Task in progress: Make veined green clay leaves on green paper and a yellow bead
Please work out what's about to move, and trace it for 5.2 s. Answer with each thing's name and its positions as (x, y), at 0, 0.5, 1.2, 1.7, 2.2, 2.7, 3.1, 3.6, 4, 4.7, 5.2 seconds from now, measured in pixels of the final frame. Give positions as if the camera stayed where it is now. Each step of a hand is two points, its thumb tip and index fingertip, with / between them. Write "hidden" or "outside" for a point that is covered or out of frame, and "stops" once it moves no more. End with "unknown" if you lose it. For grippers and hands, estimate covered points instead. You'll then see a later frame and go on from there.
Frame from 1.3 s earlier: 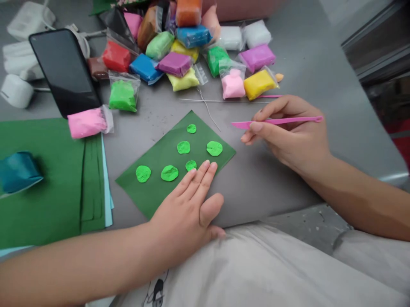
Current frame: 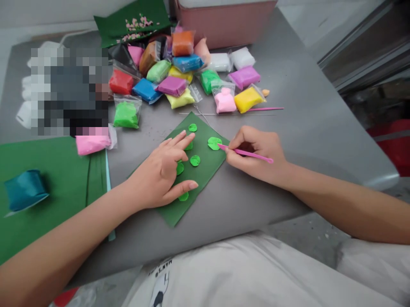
green paper card with clay leaves: (183, 166) (199, 183) (205, 189) (206, 189) (206, 189) (206, 189) (206, 189) (207, 189) (207, 183) (216, 176) (214, 173)
pink plastic clay knife: (246, 153) (245, 150) (239, 154) (239, 155) (239, 162) (238, 159) (244, 145) (242, 147) (249, 135) (219, 133) (211, 147)
left hand: (194, 180)/(187, 167) (194, 207)/(190, 185) (195, 181)/(190, 173) (195, 181)/(191, 175) (198, 183)/(193, 177) (198, 183)/(193, 177) (198, 182)/(194, 176) (197, 182)/(193, 176) (199, 180)/(191, 169) (181, 193)/(195, 186) (176, 186)/(178, 185)
right hand: (230, 152)/(235, 155) (224, 147)/(233, 150) (221, 152)/(228, 157) (222, 152)/(227, 157) (223, 157)/(227, 162) (221, 157)/(227, 161) (219, 150)/(236, 149) (218, 153)/(234, 151) (220, 141)/(237, 135) (204, 142)/(207, 141) (202, 148)/(200, 154)

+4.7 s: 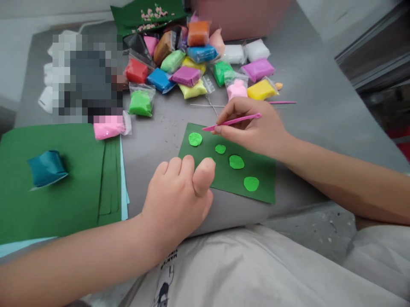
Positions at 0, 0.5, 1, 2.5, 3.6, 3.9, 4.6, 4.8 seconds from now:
pink plastic clay knife: (232, 122) (223, 135) (222, 137) (225, 146) (229, 128) (230, 122) (227, 137) (221, 124)
left hand: (192, 178)/(207, 171) (187, 172)/(190, 170) (185, 173)/(189, 171) (185, 174)/(191, 173) (185, 173)/(189, 172) (185, 173)/(190, 171) (185, 178)/(189, 176) (185, 181)/(191, 181)
right hand: (216, 131)/(220, 129) (213, 137)/(211, 142) (211, 139)/(210, 143) (217, 142)/(215, 150) (212, 136)/(220, 133) (207, 131)/(220, 128) (202, 140)/(220, 142) (201, 131)/(207, 127)

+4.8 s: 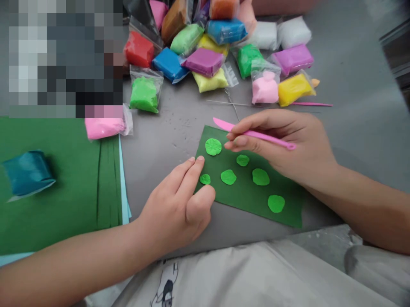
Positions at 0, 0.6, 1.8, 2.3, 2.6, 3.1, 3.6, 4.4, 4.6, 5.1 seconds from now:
pink plastic clay knife: (254, 135) (247, 174) (236, 173) (233, 184) (258, 157) (257, 158) (251, 168) (248, 167) (247, 167) (241, 174)
left hand: (197, 195)/(205, 198) (200, 199)/(211, 204) (196, 198)/(211, 205) (197, 199)/(213, 206) (196, 198)/(211, 205) stops
right hand: (226, 141)/(233, 136) (228, 168)/(225, 175) (221, 171)/(218, 177) (228, 178)/(212, 182) (244, 156)/(227, 159) (241, 157)/(228, 164) (241, 166)/(230, 169) (230, 167)/(224, 167) (230, 167)/(223, 169) (223, 176)/(221, 173)

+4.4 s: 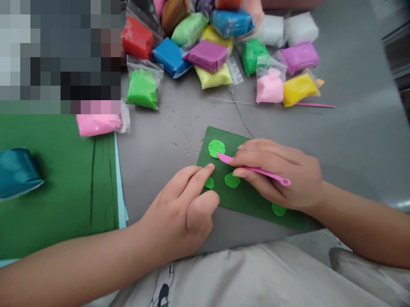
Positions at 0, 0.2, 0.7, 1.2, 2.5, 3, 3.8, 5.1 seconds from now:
pink plastic clay knife: (254, 170) (252, 170) (246, 177) (242, 189) (243, 183) (236, 182) (252, 143) hidden
left hand: (198, 201)/(210, 208) (198, 200)/(212, 209) (198, 199)/(212, 208) (198, 199)/(215, 209) (200, 199)/(210, 208) (199, 200)/(211, 209) (197, 201)/(207, 212) (194, 162)/(202, 164)
right hand: (234, 169)/(228, 169) (233, 169)/(227, 171) (227, 178)/(224, 175) (223, 187)/(224, 184) (222, 181)/(221, 180) (222, 181)/(218, 181) (233, 147)/(233, 148) unknown

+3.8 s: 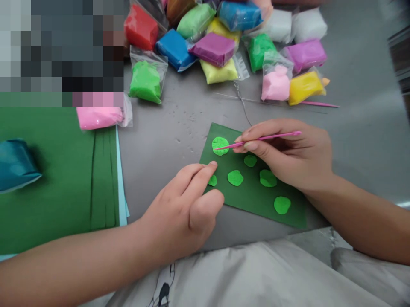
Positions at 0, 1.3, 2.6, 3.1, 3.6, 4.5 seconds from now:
green paper card with clay leaves: (256, 177) (256, 177) (253, 169) (224, 156) (236, 142) (236, 142)
straight thin metal wire: (244, 99) (244, 99) hidden hidden hidden (216, 99)
small green clay lump: hidden (196, 152) (133, 102) outside hidden hidden
left hand: (199, 198)/(211, 209) (200, 157)/(207, 160) (182, 138)/(151, 114) (235, 95)/(237, 52) (242, 119)/(242, 107) (194, 72)/(197, 79)

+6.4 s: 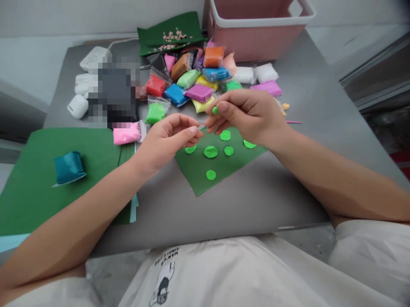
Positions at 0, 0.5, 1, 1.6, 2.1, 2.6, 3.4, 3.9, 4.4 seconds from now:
straight thin metal wire: (202, 128) (194, 128) (196, 130) (205, 126) (204, 126) (207, 124) (209, 124) (205, 126) (204, 128)
small green clay lump: (215, 111) hidden hidden (274, 54) (246, 72) (231, 96) (226, 103) (222, 109) (211, 119)
left hand: (205, 128)/(197, 127) (216, 137)/(199, 126) (216, 137)/(198, 129) (189, 107)/(185, 120) (187, 113)/(182, 119) (190, 113)/(183, 118) (195, 123)/(191, 123) (201, 124)/(197, 127) (209, 131)/(205, 132)
right hand: (200, 111)/(209, 117) (201, 137)/(199, 139) (204, 135)/(202, 137) (272, 42)/(247, 73) (234, 78)/(239, 75) (222, 102)/(228, 98) (212, 109)/(223, 111) (212, 105)/(215, 115) (202, 129)/(204, 120)

